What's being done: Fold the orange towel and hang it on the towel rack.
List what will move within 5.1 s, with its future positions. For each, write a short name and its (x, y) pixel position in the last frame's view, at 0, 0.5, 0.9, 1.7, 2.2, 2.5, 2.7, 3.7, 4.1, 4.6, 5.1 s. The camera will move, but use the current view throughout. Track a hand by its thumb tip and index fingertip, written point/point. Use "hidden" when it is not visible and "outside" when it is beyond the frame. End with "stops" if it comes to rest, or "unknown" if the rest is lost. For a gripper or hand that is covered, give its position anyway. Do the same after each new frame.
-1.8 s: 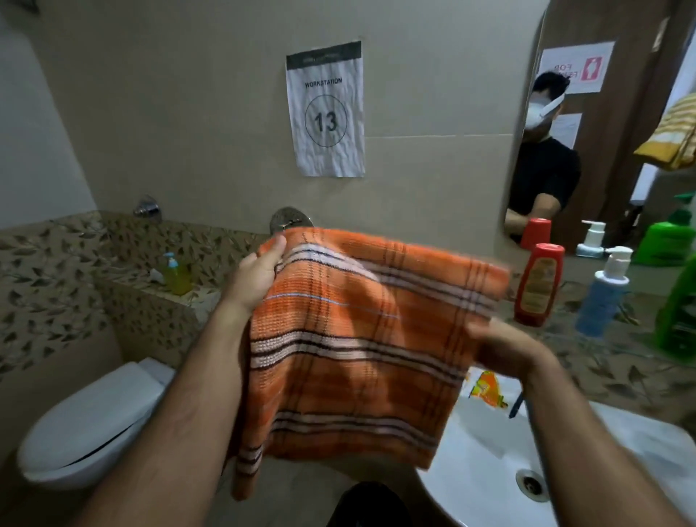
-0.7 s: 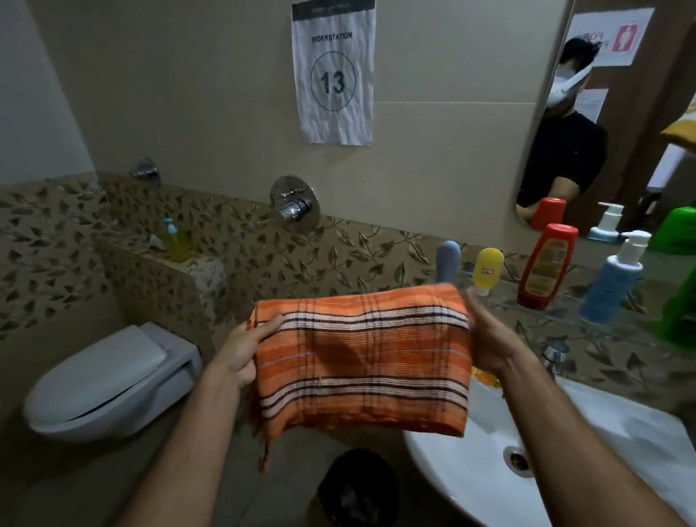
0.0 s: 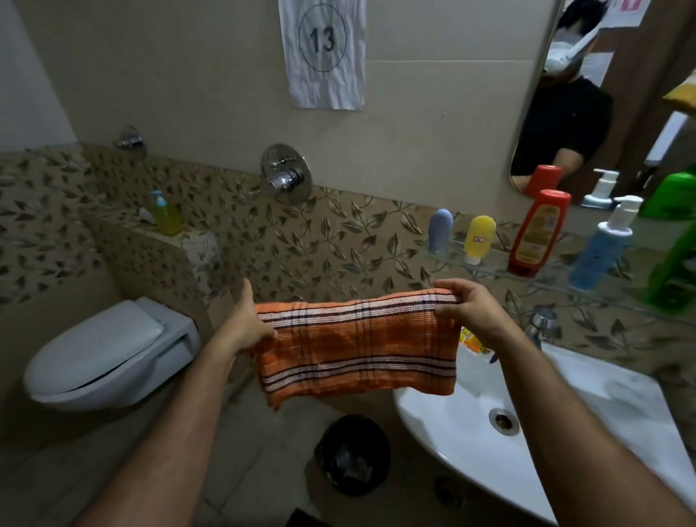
orange plaid towel: (359, 343) (374, 328) (412, 311) (437, 347) (431, 352) (412, 360) (400, 354) (420, 349) (425, 305) (470, 293) (586, 311)
left hand: (279, 333)/(244, 278) (285, 305)/(282, 299) (303, 319)/(300, 320) (435, 290)/(418, 271) (435, 279)/(434, 287) (402, 260)/(423, 283) (369, 258)/(379, 290) (406, 246)/(421, 254) (414, 211)/(441, 222) (475, 209)/(489, 214) (613, 200)/(632, 201)
right hand: (437, 311)/(433, 286) (459, 285)/(462, 285) (470, 226)/(465, 224) (460, 289)/(453, 248) (445, 234)/(440, 230) (425, 264)/(431, 236) (450, 263)/(451, 233) (465, 228)/(467, 192) (466, 244)/(471, 222) (532, 186)/(546, 175) outside

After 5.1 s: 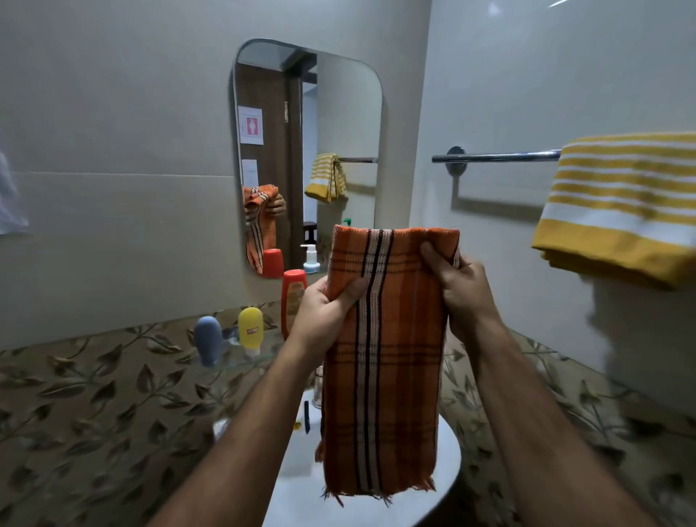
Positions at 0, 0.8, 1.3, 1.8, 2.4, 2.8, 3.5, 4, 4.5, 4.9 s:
orange plaid towel: (386, 359) (436, 288) (437, 226) (464, 161) (485, 174) (479, 183) (479, 200) (471, 197) (481, 200) (474, 198)
left hand: (365, 280)/(368, 276) (416, 269)/(416, 259) (411, 208)/(416, 203) (446, 123)/(455, 131) (464, 133)/(458, 129) (475, 128)/(475, 144) (480, 136)/(479, 155) (456, 167)/(448, 179) (470, 172)/(471, 172) (458, 178)/(447, 179)
right hand: (420, 245)/(413, 254) (459, 241)/(467, 223) (451, 215)/(461, 188) (479, 99)/(517, 62) (506, 133)/(517, 120) (464, 144)/(494, 147) (468, 160)/(483, 177) (471, 180)/(495, 158) (477, 176)/(508, 175) (464, 201)/(489, 187)

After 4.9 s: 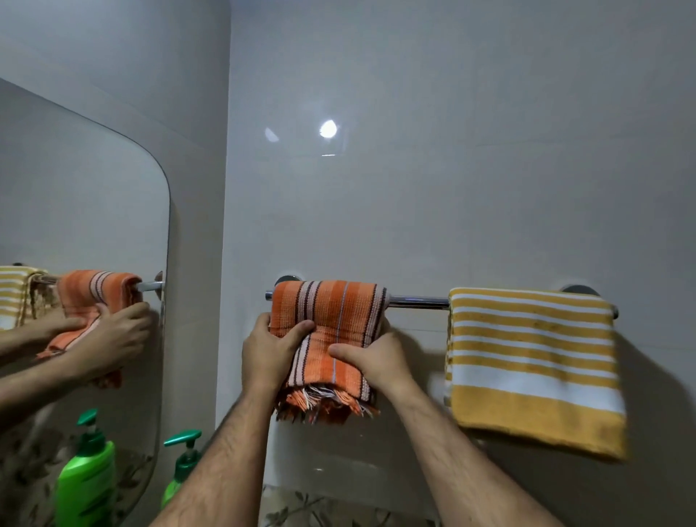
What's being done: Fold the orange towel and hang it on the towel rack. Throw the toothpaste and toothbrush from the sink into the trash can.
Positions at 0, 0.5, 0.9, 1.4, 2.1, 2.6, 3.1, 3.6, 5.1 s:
orange plaid towel: (328, 342) (328, 344) (320, 354) (320, 354) hidden hidden hidden hidden hidden
left hand: (311, 321)/(290, 320) (319, 350)/(291, 336) (334, 437)/(290, 409) outside unknown
right hand: (328, 355)/(347, 329) (347, 380)/(353, 361) (382, 425)/(370, 432) outside unknown

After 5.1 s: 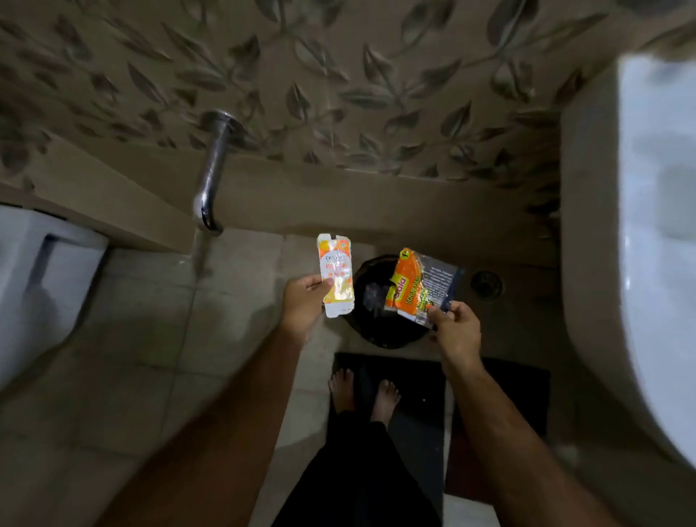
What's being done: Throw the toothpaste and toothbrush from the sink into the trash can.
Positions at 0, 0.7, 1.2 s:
white and orange toothpaste carton: (336, 275) (377, 297) hidden
orange and clear toothbrush packet: (422, 287) (405, 302) hidden
left hand: (330, 284)/(331, 283) (374, 299)/(371, 297) (383, 293)/(377, 294)
right hand: (431, 310)/(436, 314) (411, 314)/(415, 316) (401, 302)/(410, 298)

